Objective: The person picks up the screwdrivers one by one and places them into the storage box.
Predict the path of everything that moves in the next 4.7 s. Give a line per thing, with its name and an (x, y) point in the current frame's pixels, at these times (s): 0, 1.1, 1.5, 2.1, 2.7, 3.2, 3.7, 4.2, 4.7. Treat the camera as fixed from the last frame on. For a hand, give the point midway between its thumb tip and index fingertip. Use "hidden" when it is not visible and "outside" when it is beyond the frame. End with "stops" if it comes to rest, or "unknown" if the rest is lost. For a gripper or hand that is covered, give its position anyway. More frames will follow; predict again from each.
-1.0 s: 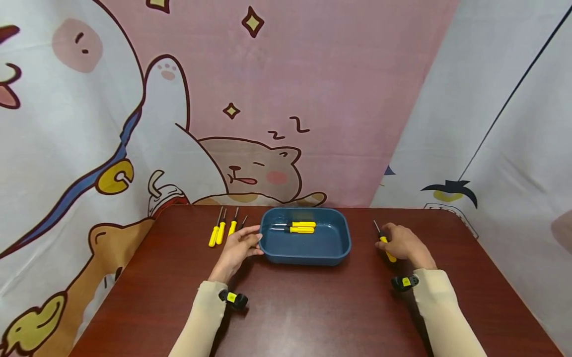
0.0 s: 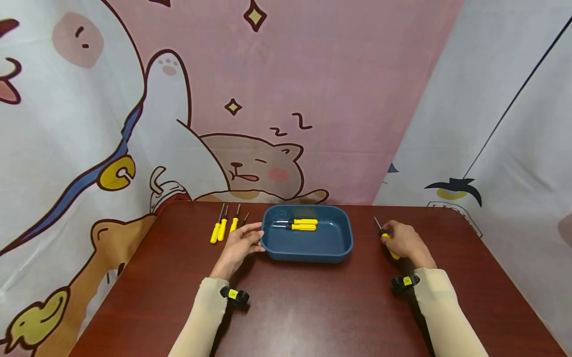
yellow screwdriver with black collar: (385, 238) (379, 229) (374, 223) (365, 219) (354, 219) (344, 219) (334, 220) (324, 219) (316, 221)
right hand: (390, 236) (384, 226) (379, 221) (371, 220) (359, 219) (348, 220) (339, 220) (328, 222) (320, 224)

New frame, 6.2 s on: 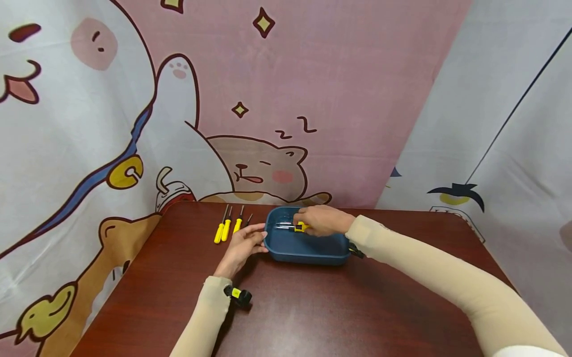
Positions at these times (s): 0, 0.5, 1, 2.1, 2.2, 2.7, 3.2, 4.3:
right hand: (305, 230) (301, 235) (298, 234) (299, 234) (299, 234) (300, 234) (294, 230) (311, 218)

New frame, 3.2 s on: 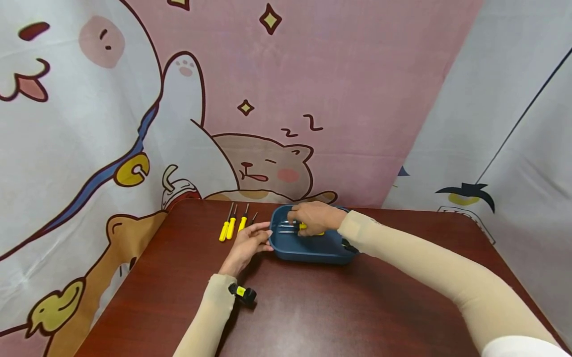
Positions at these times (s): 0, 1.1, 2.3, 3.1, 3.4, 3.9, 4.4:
left hand: (277, 229) (277, 229) (277, 230) (276, 229) (276, 229) (267, 223) (255, 218)
right hand: (299, 230) (316, 217) (358, 211) (363, 224) stops

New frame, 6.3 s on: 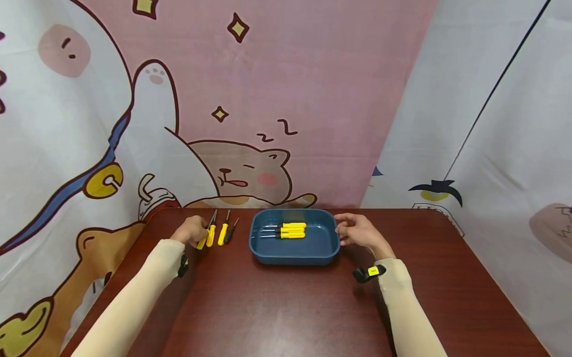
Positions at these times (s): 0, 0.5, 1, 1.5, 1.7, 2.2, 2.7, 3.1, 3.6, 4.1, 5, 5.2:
long all-yellow-handled screwdriver: (206, 230) (205, 231) (201, 229) (201, 226) (205, 221) (220, 217) (232, 215) (244, 215) (262, 218) (278, 221) (289, 229) (291, 232)
left hand: (211, 232) (210, 232) (205, 231) (207, 228) (210, 225) (224, 221) (237, 219) (248, 219) (265, 221) (281, 223) (291, 230) (293, 233)

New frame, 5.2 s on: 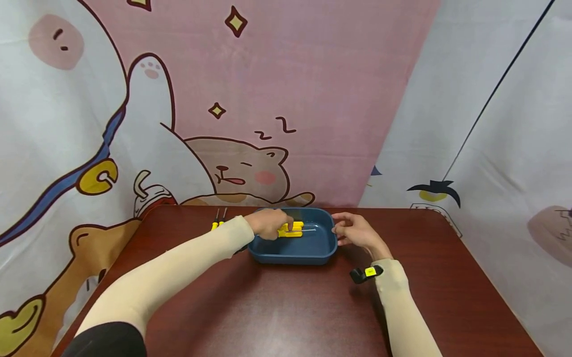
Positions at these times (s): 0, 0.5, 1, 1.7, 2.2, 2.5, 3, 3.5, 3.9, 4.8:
left hand: (290, 232) (289, 236) (289, 239) (288, 239) (288, 236) (295, 230) (297, 217) (277, 203) (260, 199) (225, 212)

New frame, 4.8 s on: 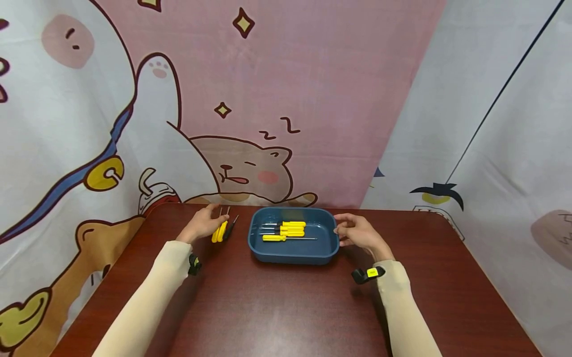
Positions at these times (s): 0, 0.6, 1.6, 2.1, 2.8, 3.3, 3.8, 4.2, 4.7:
yellow screwdriver with black collar: (217, 228) (218, 225) (217, 225) (215, 225) (213, 221) (219, 217) (228, 212) (237, 211) (250, 213)
left hand: (229, 211) (224, 220) (224, 221) (223, 223) (221, 218) (228, 214) (237, 211) (246, 209) (261, 212)

